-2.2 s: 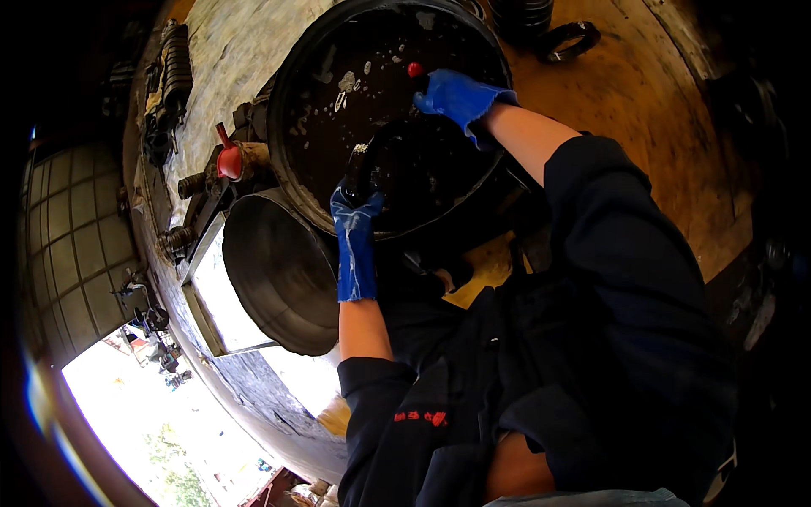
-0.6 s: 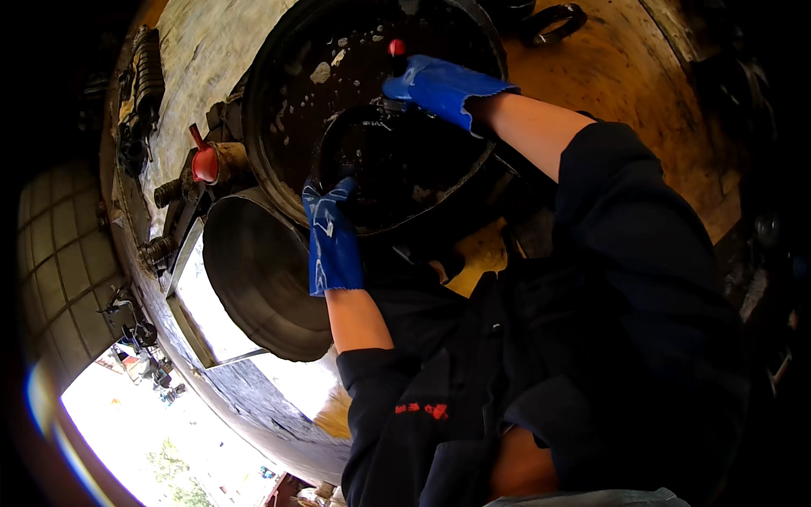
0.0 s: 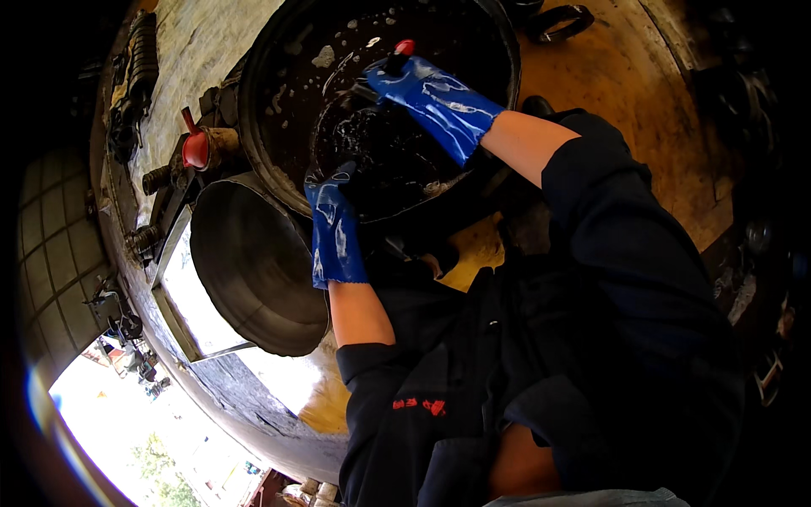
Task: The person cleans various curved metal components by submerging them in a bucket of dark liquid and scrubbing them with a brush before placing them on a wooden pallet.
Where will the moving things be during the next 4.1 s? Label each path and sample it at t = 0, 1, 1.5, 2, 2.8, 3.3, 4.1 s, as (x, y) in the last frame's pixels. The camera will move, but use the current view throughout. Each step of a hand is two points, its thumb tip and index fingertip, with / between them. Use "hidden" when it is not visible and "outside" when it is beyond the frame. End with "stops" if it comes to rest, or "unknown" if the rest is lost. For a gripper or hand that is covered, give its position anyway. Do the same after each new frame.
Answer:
black brush with red-tipped handle: (383, 74) (354, 94) (380, 135) (388, 121) (379, 151) (370, 145) (334, 154)
left hand: (351, 163)/(332, 147) (346, 153)/(328, 138) (336, 131)/(338, 126) (320, 133)/(332, 127) (305, 143)/(327, 135) (308, 143)/(324, 130) (282, 155)/(323, 133)
right hand: (366, 80)/(371, 92) (345, 99)/(346, 107) (380, 131)/(375, 120) (392, 135)/(402, 133) (379, 172)/(387, 167) (375, 144)/(346, 140) (332, 162)/(325, 155)

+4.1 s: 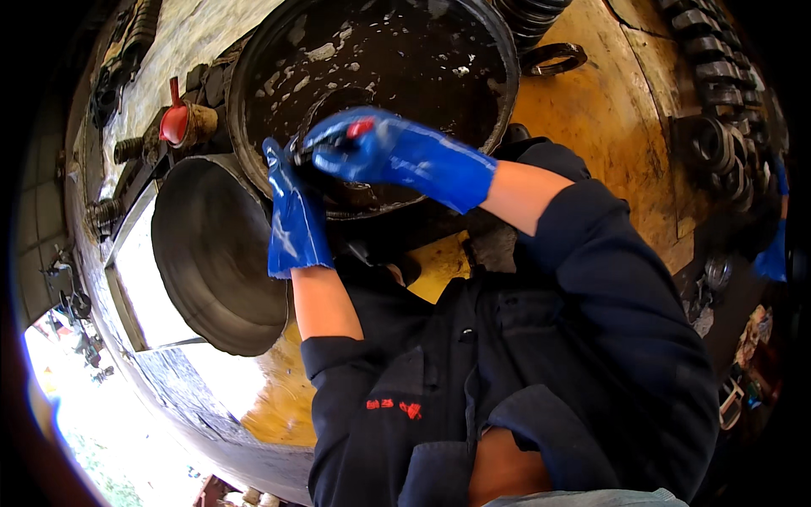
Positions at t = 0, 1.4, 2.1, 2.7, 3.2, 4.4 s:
black brush with red-tipped handle: (324, 144) (350, 83) (365, 73) (364, 76) (361, 82) (365, 85)
left hand: (267, 139)/(310, 124) (270, 138)/(304, 124) (272, 137)/(302, 125) (278, 130)/(306, 118) (279, 131)/(306, 122) (288, 131)/(311, 125)
right hand: (322, 151)/(315, 144) (333, 91)/(341, 103) (350, 77)/(357, 92) (351, 81)/(350, 86) (353, 81)/(353, 82) (350, 90)/(352, 105)

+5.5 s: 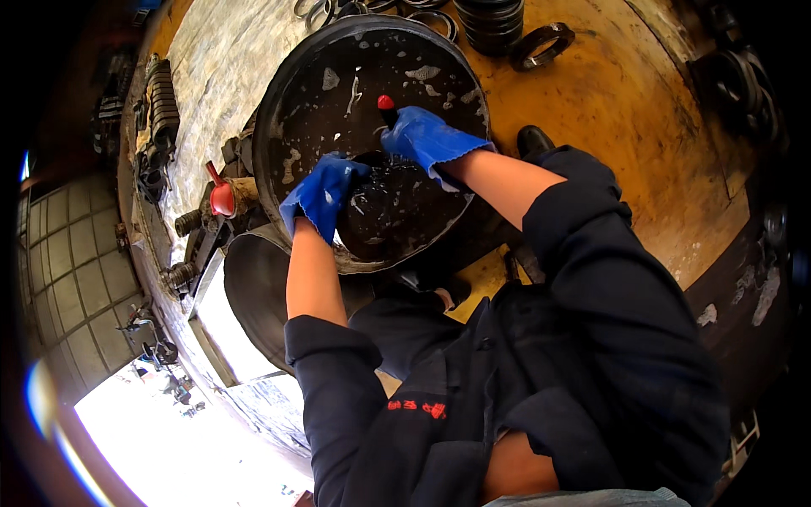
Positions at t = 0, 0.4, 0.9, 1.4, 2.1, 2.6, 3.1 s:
black brush with red-tipped handle: (393, 128) (377, 115) (355, 140) (360, 131) (345, 163) (354, 137) (386, 130)
dark curved metal component: (369, 160) (353, 188) (350, 195) (352, 190) (325, 201) (329, 191) (347, 173)
left hand: (354, 174)/(354, 164) (362, 231)/(346, 206) (367, 225)/(350, 204) (367, 225)/(346, 204) (340, 218)/(329, 202) (342, 217)/(329, 200) (352, 198)/(335, 180)
right hand: (384, 137)/(395, 139) (361, 118)/(378, 131) (341, 153)/(362, 163) (351, 140)/(369, 152) (338, 172)/(346, 180) (350, 145)/(362, 159) (380, 133)/(385, 144)

